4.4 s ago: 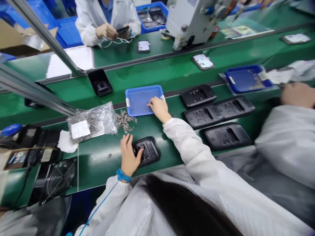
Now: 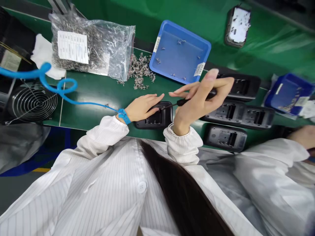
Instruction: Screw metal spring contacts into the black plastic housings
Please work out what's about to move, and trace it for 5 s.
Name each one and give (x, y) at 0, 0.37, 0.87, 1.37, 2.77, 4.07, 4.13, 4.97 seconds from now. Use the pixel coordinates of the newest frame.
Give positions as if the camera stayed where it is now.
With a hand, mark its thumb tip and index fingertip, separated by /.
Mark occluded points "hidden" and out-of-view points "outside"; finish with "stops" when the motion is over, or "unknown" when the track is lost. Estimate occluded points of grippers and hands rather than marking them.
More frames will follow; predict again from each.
black plastic housing: (155, 115) (155, 115) (156, 115) (156, 115) outside outside stops
black plastic housing: (225, 138) (225, 138) (225, 138) (225, 138) (225, 138) (155, 112) (155, 114) (163, 114)
black-handled screwdriver: (192, 99) (191, 92) (191, 87) hidden hidden hidden hidden (164, 123)
left hand: (157, 109)/(164, 97) (157, 109)/(164, 96) (157, 109)/(165, 97) (156, 110)/(164, 98) outside (151, 104)/(153, 90) (152, 105)/(155, 92) (155, 116)/(154, 116)
right hand: (223, 81)/(195, 71) (224, 62)/(203, 81) (221, 62)/(195, 77) (150, 136)/(152, 136) (190, 120)/(184, 119) (206, 54)/(199, 54) (210, 54)/(203, 54) (162, 124)/(156, 119)

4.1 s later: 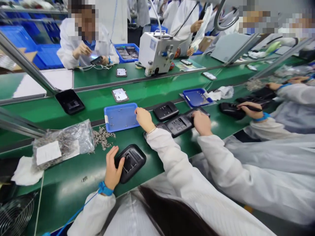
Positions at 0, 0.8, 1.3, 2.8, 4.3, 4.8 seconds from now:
black-handled screwdriver: hidden (135, 168) (145, 175) (139, 173) hidden hidden
left hand: (122, 158)/(119, 149) (125, 166)/(125, 166) (131, 172)/(130, 173) (132, 156)/(132, 145) (135, 159)/(135, 146) (135, 159)/(135, 146)
right hand: (138, 113)/(137, 113) (135, 169)/(127, 168) (137, 175)/(135, 168) (137, 172)/(134, 169) unknown

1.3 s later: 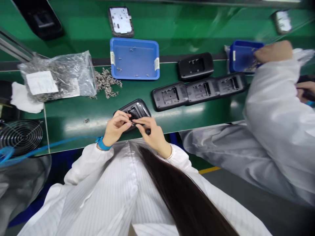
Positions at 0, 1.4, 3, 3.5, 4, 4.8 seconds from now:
black plastic housing: (133, 114) (135, 115) (129, 117) (132, 120) (133, 122) (79, 3)
black-handled screwdriver: (146, 130) (139, 126) hidden hidden hidden hidden
left hand: (131, 123)/(130, 125) (134, 110)/(136, 99) (137, 113)/(140, 100) (136, 113)/(140, 100) (140, 127)/(137, 107) outside/(76, 10)

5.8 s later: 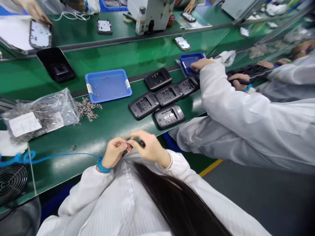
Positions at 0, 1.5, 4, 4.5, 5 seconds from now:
black plastic housing: (169, 116) (118, 139) (120, 140) (119, 137) (123, 137)
black-handled screwdriver: (141, 143) hidden hidden (126, 148) (133, 139)
left hand: (127, 143)/(126, 146) (109, 137)/(110, 135) (121, 145)/(116, 137) (115, 135)/(115, 122) (119, 134)/(118, 119)
right hand: (131, 136)/(129, 131) (114, 156)/(110, 149) unknown

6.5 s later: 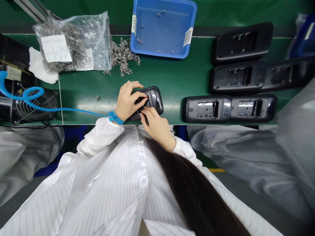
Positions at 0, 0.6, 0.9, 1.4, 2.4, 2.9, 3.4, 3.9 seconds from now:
black-handled screwdriver: (146, 119) (146, 119) (146, 119) (147, 120) (147, 120) (147, 119) (147, 120) (174, 116)
left hand: (145, 99)/(144, 98) (143, 98)/(143, 98) (142, 100)/(142, 100) (143, 100)/(144, 101) (145, 98)/(143, 98) (144, 97)/(143, 96) (144, 97)/(143, 96) (146, 97)/(153, 83)
right hand: (141, 115)/(141, 112) (142, 116)/(140, 112) (142, 116)/(140, 112) (142, 117)/(140, 111) (143, 117)/(140, 111) (142, 117)/(140, 112) (143, 117)/(140, 111) (164, 111)/(158, 111)

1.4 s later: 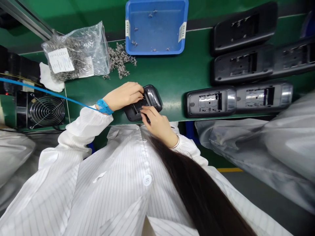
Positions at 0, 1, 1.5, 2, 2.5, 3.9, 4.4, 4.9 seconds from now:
black plastic housing: (143, 103) (145, 103) (144, 103) (145, 103) (146, 104) (150, 105) (149, 106) (147, 103)
black-handled screwdriver: (147, 119) (147, 119) (147, 118) (147, 118) (169, 111) (162, 64) hidden hidden
left hand: (141, 99)/(142, 100) (143, 97)/(141, 97) (142, 96)/(141, 95) (142, 96)/(141, 95) (144, 96)/(150, 82) (145, 97)/(152, 82) (145, 97)/(152, 83) (146, 105)/(147, 82)
right hand: (142, 116)/(140, 111) (142, 116)/(140, 111) (142, 116)/(140, 111) (142, 115)/(140, 111) (159, 107)/(155, 108) (151, 64)/(137, 72) unknown

